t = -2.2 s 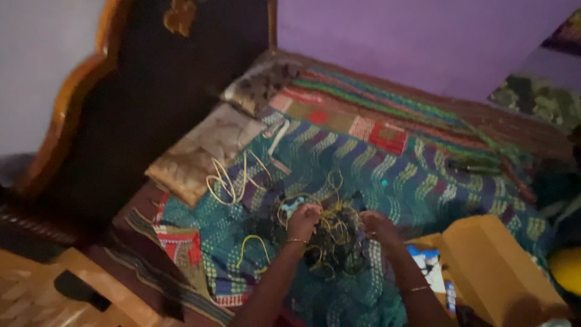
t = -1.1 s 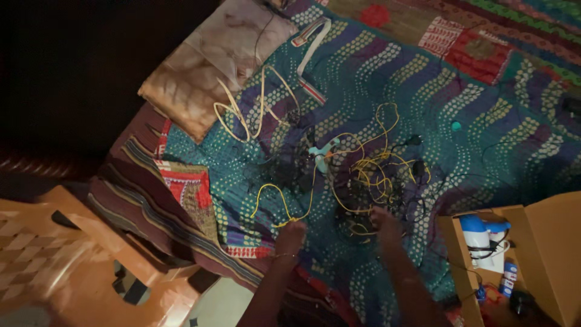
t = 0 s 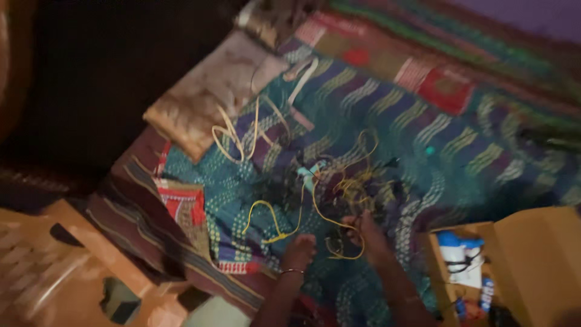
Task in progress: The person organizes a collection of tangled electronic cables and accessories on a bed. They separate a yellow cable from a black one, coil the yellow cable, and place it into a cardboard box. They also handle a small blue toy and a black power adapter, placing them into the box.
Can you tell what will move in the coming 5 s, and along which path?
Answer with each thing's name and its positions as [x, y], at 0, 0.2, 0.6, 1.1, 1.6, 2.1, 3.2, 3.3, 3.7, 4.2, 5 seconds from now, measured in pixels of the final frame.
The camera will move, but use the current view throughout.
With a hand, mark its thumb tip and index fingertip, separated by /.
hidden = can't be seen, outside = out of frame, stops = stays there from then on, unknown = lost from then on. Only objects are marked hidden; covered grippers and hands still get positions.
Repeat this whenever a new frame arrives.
black power adapter with cord: [352, 236] [383, 228] [416, 229] [452, 218] [460, 206] [336, 17] [414, 169] [420, 172] [406, 163] [438, 187] [442, 244]
tangled yellow cable: [354, 188] [361, 213] [408, 300] outside stops
left hand: [312, 241]/[313, 243] [321, 215]/[323, 219] [363, 182]/[364, 183] [406, 200]/[416, 199] [462, 196]/[471, 178] [332, 41]/outside [402, 184]/[406, 155] [409, 186]/[413, 159] [397, 168]/[390, 156] [423, 183]/[421, 167] [420, 240]/[442, 213]
right hand: [366, 212]/[345, 220] [395, 201]/[380, 206] [438, 201]/[431, 204] [565, 191]/[537, 196] [519, 216]/[496, 219] [419, 227]/[414, 235] [488, 208]/[494, 175] [466, 203]/[439, 192] [405, 241]/[404, 229] [439, 254]/[431, 239] [470, 231]/[463, 229]

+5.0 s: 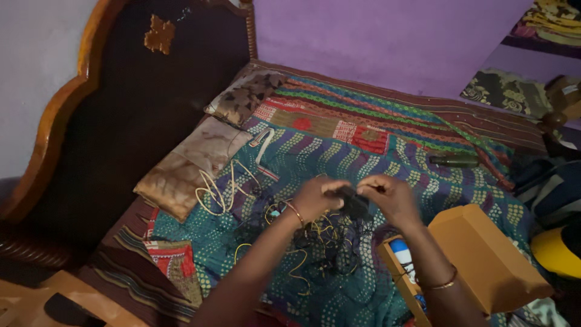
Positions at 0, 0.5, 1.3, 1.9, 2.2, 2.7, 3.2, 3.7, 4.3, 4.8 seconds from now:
black power adapter with cord: [353, 203] [329, 174] [323, 155] [361, 219] [312, 189] [342, 208] [303, 170] [350, 207] [300, 186] [310, 172]
left hand: [340, 204]/[348, 184] [321, 178]/[319, 168] [316, 163]/[313, 153] [347, 225]/[348, 204] [305, 195]/[302, 185] [339, 219]/[336, 198] [292, 182]/[289, 170] [339, 214]/[339, 190] [295, 194]/[287, 178] [303, 183]/[297, 166]
right hand: [363, 188]/[361, 189] [337, 220]/[332, 213] [348, 199]/[342, 208] [359, 201]/[355, 207] [339, 231]/[331, 235] [355, 217]/[361, 213] [340, 224]/[331, 231] [368, 172]/[365, 174] [348, 219]/[343, 221] [337, 215]/[332, 224]

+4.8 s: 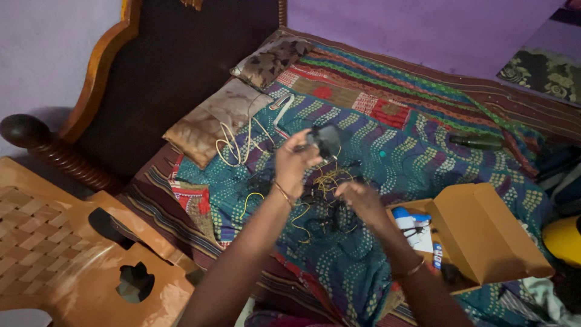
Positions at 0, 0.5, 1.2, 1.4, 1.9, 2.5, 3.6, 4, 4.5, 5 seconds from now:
black power adapter with cord: [325, 142] [346, 177] [331, 166] [352, 175] [322, 165] [308, 151] [406, 274] [413, 314] [418, 318] [420, 306]
left hand: [316, 150]/[313, 133] [334, 182]/[337, 162] [322, 173]/[322, 156] [337, 184]/[343, 161] [317, 171]/[317, 156] [300, 156]/[302, 147] [386, 276]/[391, 261] [393, 317]/[396, 298] [402, 323]/[405, 320] [299, 245]/[298, 246]
right hand: [343, 187]/[337, 196] [354, 154]/[354, 155] [351, 166]/[351, 166] [360, 157]/[355, 157] [347, 174]/[344, 169] [340, 204]/[339, 196] [402, 280]/[404, 275] [409, 326]/[427, 317] [417, 322]/[422, 309] [324, 263]/[320, 262]

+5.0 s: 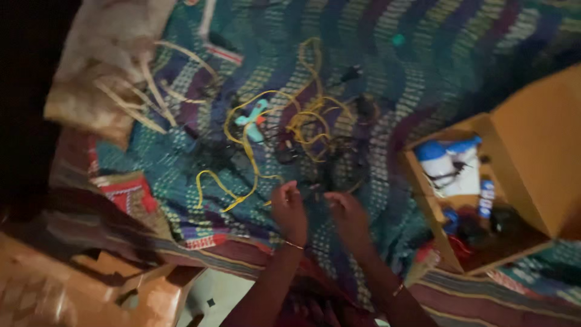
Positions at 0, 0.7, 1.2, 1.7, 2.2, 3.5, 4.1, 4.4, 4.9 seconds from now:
black power adapter with cord: [286, 150] [282, 147] [296, 155] [337, 120] hidden [320, 89] [381, 173] [363, 194] [365, 131]
left hand: [294, 185]/[293, 182] [271, 202]/[268, 195] [258, 188]/[255, 181] [338, 182]/[293, 109] unknown
right hand: [334, 201]/[330, 195] [283, 150]/[279, 144] [288, 166]/[300, 156] [356, 122]/[350, 103] [324, 180]/[322, 178] [325, 190]/[341, 153] [393, 274]/[419, 247] [384, 253]/[395, 245] [412, 132]/[399, 140]

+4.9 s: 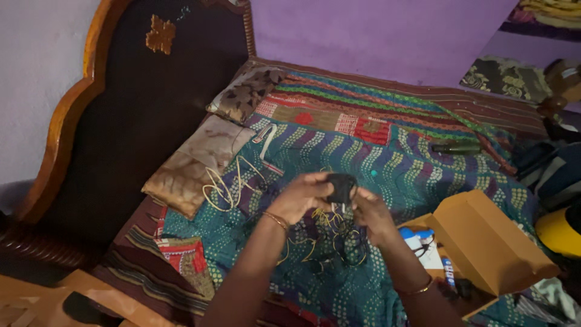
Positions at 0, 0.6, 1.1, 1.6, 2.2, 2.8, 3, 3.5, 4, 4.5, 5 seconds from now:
black power adapter with cord: [340, 188] [337, 184] [325, 182] [355, 205] [325, 184] [333, 176] [306, 178] [353, 209] [305, 178] [340, 214] [354, 219]
left hand: [329, 187]/[340, 181] [330, 184]/[338, 180] [324, 179]/[325, 181] [347, 212]/[353, 196] [326, 188]/[320, 178] [319, 174]/[322, 165] [303, 174]/[305, 172] [343, 212]/[351, 198] [297, 181]/[299, 179] [332, 218]/[338, 204] [341, 220]/[352, 208]
right hand: [357, 189]/[354, 194] [351, 198]/[342, 200] [336, 219]/[334, 213] [365, 192]/[364, 194] [334, 222]/[334, 225] [341, 205]/[335, 211] [331, 219]/[327, 221] [358, 188]/[358, 190] [333, 222]/[328, 220] [350, 197]/[351, 193] [372, 193]/[367, 193]

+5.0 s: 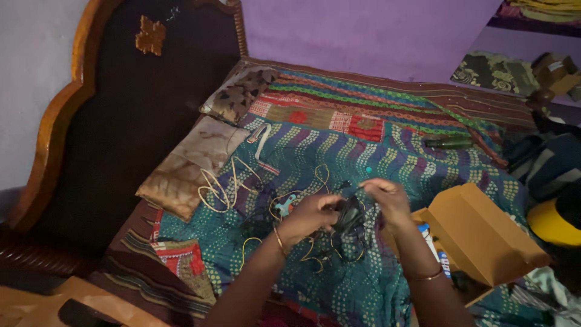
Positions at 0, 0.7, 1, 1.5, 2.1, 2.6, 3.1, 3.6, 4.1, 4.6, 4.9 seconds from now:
black power adapter with cord: [350, 215] [320, 190] [347, 212] [346, 232] [390, 221] [415, 250] [406, 262] [402, 252] stops
open cardboard box: [456, 243] [456, 243] [456, 243] [456, 243] [456, 243] [456, 243] [456, 243] [456, 243] [427, 226] [413, 221] [413, 232]
left hand: [336, 217]/[347, 205] [320, 194]/[317, 183] [342, 220]/[345, 212] [340, 235]/[343, 234] [391, 278]/[380, 274] [396, 292]/[395, 290] [373, 270]/[371, 260] [373, 268]/[371, 254] [380, 285]/[380, 272] [355, 275]/[355, 262] [341, 272]/[338, 264]
right hand: [366, 189]/[361, 189] [340, 225]/[341, 223] [353, 199]/[347, 202] [356, 230]/[346, 225] [391, 284]/[390, 280] [418, 296]/[417, 291] [397, 307]/[400, 302] [408, 320]/[412, 305] [386, 290]/[389, 285] [380, 300]/[382, 291] [377, 308]/[379, 307]

